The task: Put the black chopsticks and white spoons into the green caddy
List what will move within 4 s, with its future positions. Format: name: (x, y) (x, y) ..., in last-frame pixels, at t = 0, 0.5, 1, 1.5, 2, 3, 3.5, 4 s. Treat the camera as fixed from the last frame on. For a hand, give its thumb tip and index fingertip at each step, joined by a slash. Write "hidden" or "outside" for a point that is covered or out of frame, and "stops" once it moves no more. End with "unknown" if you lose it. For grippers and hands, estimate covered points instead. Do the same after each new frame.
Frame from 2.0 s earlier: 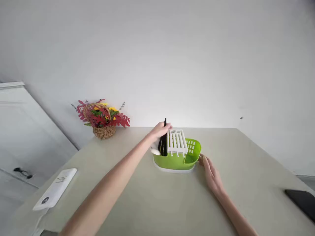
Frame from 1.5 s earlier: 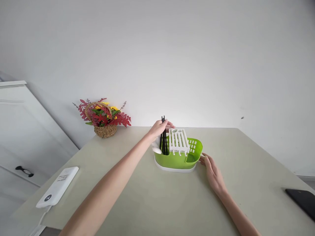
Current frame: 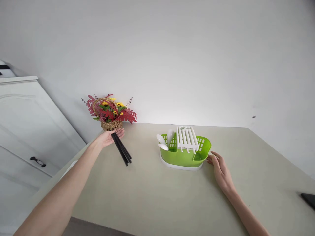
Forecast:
bunch of black chopsticks: (122, 149) (110, 164) (112, 169) (114, 169) (114, 169) (123, 159) stops
left hand: (116, 131)/(120, 127) (123, 141)/(124, 143) (128, 150)/(125, 151) (131, 145)/(127, 146) (133, 147)/(129, 148) (138, 132)/(136, 133) (172, 153)/(175, 131) (174, 149)/(176, 132)

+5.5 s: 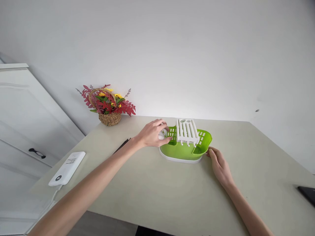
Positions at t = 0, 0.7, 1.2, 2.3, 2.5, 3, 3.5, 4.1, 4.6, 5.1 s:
bunch of white spoons: (163, 134) (166, 134) (167, 128) (125, 155) (125, 158) (125, 160) (126, 158) (134, 157) stops
left hand: (171, 138)/(170, 133) (170, 134)/(170, 134) (171, 125)/(168, 131) (138, 140)/(133, 143) (141, 141)/(133, 147) (144, 141)/(137, 148) (143, 138)/(139, 142) (147, 123)/(149, 115) (203, 126)/(197, 97) (218, 135)/(198, 121)

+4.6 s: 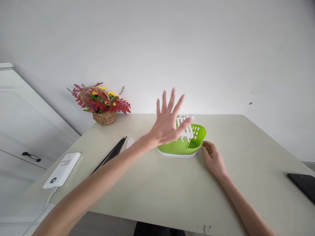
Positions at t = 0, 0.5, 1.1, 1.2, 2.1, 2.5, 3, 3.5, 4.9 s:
green utensil caddy: (180, 140) (178, 137) (167, 127) (163, 125) (141, 120) (136, 121) (130, 123) (127, 124) (127, 124)
left hand: (194, 120)/(188, 92) (211, 129)/(191, 117) (181, 117)/(175, 106) (176, 115)/(171, 105) (143, 110)/(145, 101) (136, 114)/(138, 102) (132, 112)/(134, 104) (109, 141)/(110, 136) (106, 176)/(98, 169)
right hand: (203, 147)/(202, 143) (202, 147)/(202, 142) (203, 148)/(203, 143) (203, 148)/(203, 143) (202, 148)/(202, 143) (202, 150)/(200, 145) (201, 151)/(200, 145) (201, 152)/(201, 146) (199, 153)/(200, 148)

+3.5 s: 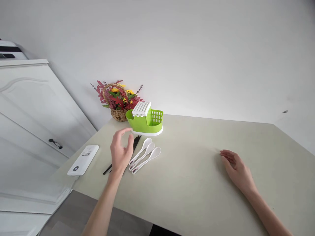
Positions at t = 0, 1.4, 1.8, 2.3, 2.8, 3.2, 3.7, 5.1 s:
bunch of black chopsticks: (133, 146) (125, 155) stops
left hand: (131, 136)/(132, 131) (124, 170)/(116, 162) stops

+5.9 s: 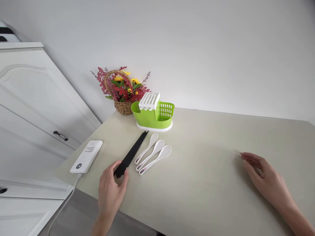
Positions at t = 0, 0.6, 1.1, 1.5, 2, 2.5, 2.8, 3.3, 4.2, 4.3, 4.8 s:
bunch of black chopsticks: (131, 155) (131, 155) (133, 153) (132, 154) (133, 152) (134, 152) (135, 150) (133, 149) (128, 148) (127, 148) (118, 152)
left hand: (127, 170)/(121, 162) (126, 171)/(121, 163) (125, 168)/(122, 161) (122, 169)/(123, 167) (122, 166)/(126, 169) (126, 169)/(130, 168) (126, 167)/(133, 165) (121, 168)/(127, 163) (122, 163)/(123, 149) (120, 163)/(121, 151) (126, 168)/(117, 182)
right hand: (245, 162)/(243, 156) (245, 163)/(243, 156) (246, 163)/(242, 156) (246, 163)/(242, 156) (245, 163)/(241, 156) (245, 163)/(242, 156) (245, 163)/(241, 157) (245, 163)/(240, 157) (246, 164)/(239, 158) stops

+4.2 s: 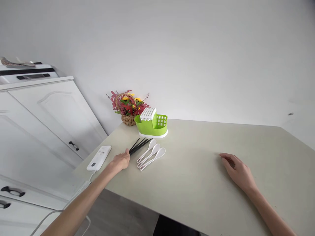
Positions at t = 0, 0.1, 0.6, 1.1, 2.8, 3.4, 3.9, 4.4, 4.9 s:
bunch of black chopsticks: (132, 151) (132, 150) (128, 147) (167, 150) (193, 162) (193, 162) (191, 157) (189, 155) (189, 160)
left hand: (128, 162)/(129, 152) (126, 162)/(127, 153) (131, 159)/(125, 170) (172, 165)/(165, 178) (193, 177)/(185, 181) (193, 176)/(185, 181) (194, 172)/(189, 177) (188, 172)/(185, 159) (189, 178)/(185, 160)
right hand: (224, 159)/(221, 157) (224, 160)/(220, 157) (223, 161)/(219, 158) (210, 164)/(206, 157) unknown

